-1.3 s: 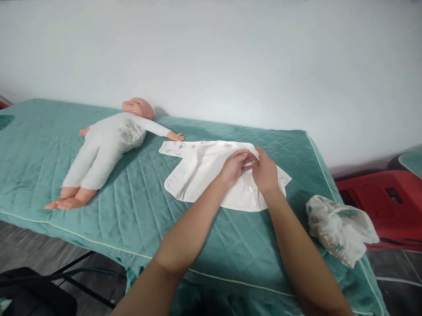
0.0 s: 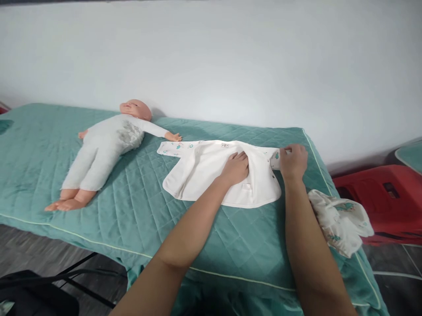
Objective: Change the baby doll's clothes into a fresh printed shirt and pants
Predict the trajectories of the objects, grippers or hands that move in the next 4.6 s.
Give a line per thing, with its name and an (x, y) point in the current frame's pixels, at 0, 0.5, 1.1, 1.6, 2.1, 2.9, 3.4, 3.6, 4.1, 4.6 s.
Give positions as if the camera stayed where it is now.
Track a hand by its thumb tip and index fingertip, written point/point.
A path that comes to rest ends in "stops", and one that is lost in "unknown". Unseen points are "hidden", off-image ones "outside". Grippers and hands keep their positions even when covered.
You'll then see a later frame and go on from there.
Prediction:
baby doll: (109, 144) (109, 144) (109, 144) (109, 144) (109, 144) (109, 144) (115, 140) (138, 135) (223, 160) (221, 165)
left hand: (248, 166)/(256, 160) (248, 166)/(255, 160) (248, 163)/(254, 153) (246, 168)/(251, 161) (206, 184)/(208, 171) (84, 145)/(98, 148) (77, 132)/(103, 142) (90, 132)/(120, 137) (203, 163)/(206, 150) (199, 157)/(206, 162)
right hand: (283, 150)/(284, 150) (288, 158)/(290, 153) (292, 160)/(294, 150) (258, 159)/(256, 148) (208, 161)/(208, 154) (146, 130)/(154, 120) (117, 104)/(134, 97) (140, 87)/(161, 81) (228, 115)/(244, 110) (228, 122)/(240, 115)

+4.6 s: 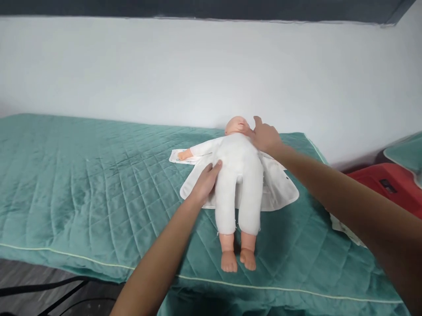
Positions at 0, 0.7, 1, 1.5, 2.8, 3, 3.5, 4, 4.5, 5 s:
baby doll: (239, 169) (239, 175) (244, 172) (255, 178) (254, 179) (254, 177) (252, 174) (237, 175) (238, 182) (237, 177)
printed baby shirt: (274, 184) (210, 194) (214, 183) (219, 183) (218, 180) (217, 180) (219, 185) (264, 191) (222, 153) (232, 165)
left hand: (221, 161)/(225, 166) (206, 163)/(208, 159) (204, 157)/(205, 159) (195, 156)/(196, 155) (201, 159)/(200, 160) (206, 165)/(205, 167) (220, 150)/(222, 154) (231, 137)/(235, 139) (248, 166)/(249, 158) (230, 198)/(226, 178)
right hand: (244, 127)/(252, 120) (207, 149)/(204, 145) (215, 147)/(212, 141) (218, 152)/(220, 146) (247, 139)/(244, 131) (277, 151)/(279, 144) (273, 151)/(276, 147) (256, 155)/(259, 145) stops

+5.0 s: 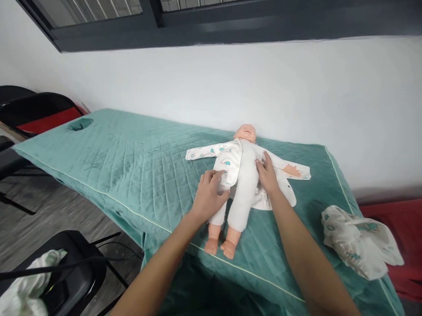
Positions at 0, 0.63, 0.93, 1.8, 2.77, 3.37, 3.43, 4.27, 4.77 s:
baby doll: (239, 176) (239, 176) (241, 175) (235, 184) (233, 176) (231, 173) (231, 173) (234, 178) (231, 181)
printed baby shirt: (231, 162) (233, 164) (232, 173) (254, 187) hidden (273, 176) (274, 176) (261, 167) (236, 169)
left hand: (225, 189)/(224, 172) (228, 161)/(231, 165) (253, 147)/(255, 143) (274, 159)/(282, 157) (272, 166)/(275, 159) (265, 162)/(267, 161) (265, 162)/(267, 161) (257, 154)/(258, 151) (254, 151)/(254, 143)
right hand: (257, 160)/(264, 152) (256, 159)/(263, 152) (257, 160)/(262, 153) (258, 170)/(251, 165) unknown

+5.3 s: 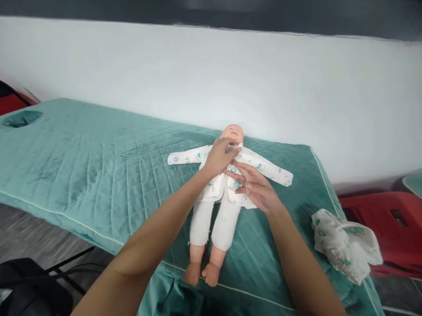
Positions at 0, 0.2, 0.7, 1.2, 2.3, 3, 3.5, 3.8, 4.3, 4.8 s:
baby doll: (223, 189) (223, 189) (223, 189) (223, 189) (223, 189) (231, 178) stops
printed baby shirt: (228, 178) (227, 175) (227, 172) (227, 172) (227, 172) (235, 165) stops
left hand: (236, 148)/(237, 144) (233, 152)/(236, 142) (194, 188)/(199, 183) (197, 203)/(201, 198) (198, 172)/(204, 172) (218, 151)/(225, 152) (216, 151)/(223, 151) (217, 150)/(224, 150) (191, 141)/(196, 141) (179, 142)/(184, 141)
right hand: (246, 184)/(240, 166) (244, 183)/(239, 169) (260, 199)/(263, 190) (245, 205)/(253, 192) (261, 180)/(253, 181) (256, 161)/(253, 156) unknown

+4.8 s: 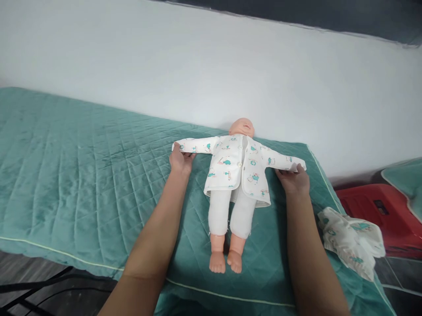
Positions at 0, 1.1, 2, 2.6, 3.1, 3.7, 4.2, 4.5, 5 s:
left hand: (176, 143)/(182, 142) (165, 147)/(163, 144) (212, 206)/(218, 189) (219, 195)/(220, 182) (228, 195)/(231, 180) (231, 195)/(236, 180) unknown
right hand: (298, 164)/(292, 159) (302, 167)/(312, 162) (260, 204)/(263, 188) (264, 200)/(262, 189) (256, 191)/(250, 182) (252, 191)/(246, 184) (287, 188)/(284, 186) (287, 222)/(288, 218) (341, 260)/(343, 242)

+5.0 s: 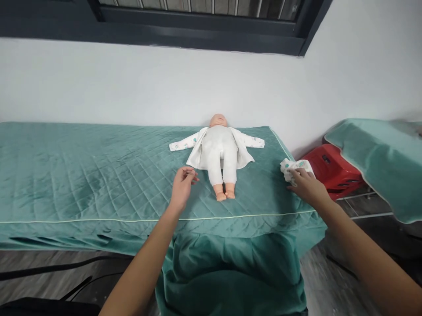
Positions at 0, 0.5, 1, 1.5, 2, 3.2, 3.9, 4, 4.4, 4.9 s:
printed baby pants: (297, 171) (270, 179) (241, 228) hidden (287, 244) (216, 214) (221, 196) (220, 198) (224, 205) (225, 198)
left hand: (196, 171)/(195, 171) (271, 212)/(275, 167) unknown
right hand: (290, 184)/(290, 174) (270, 152)/(271, 151) (325, 100)/(278, 88) unknown

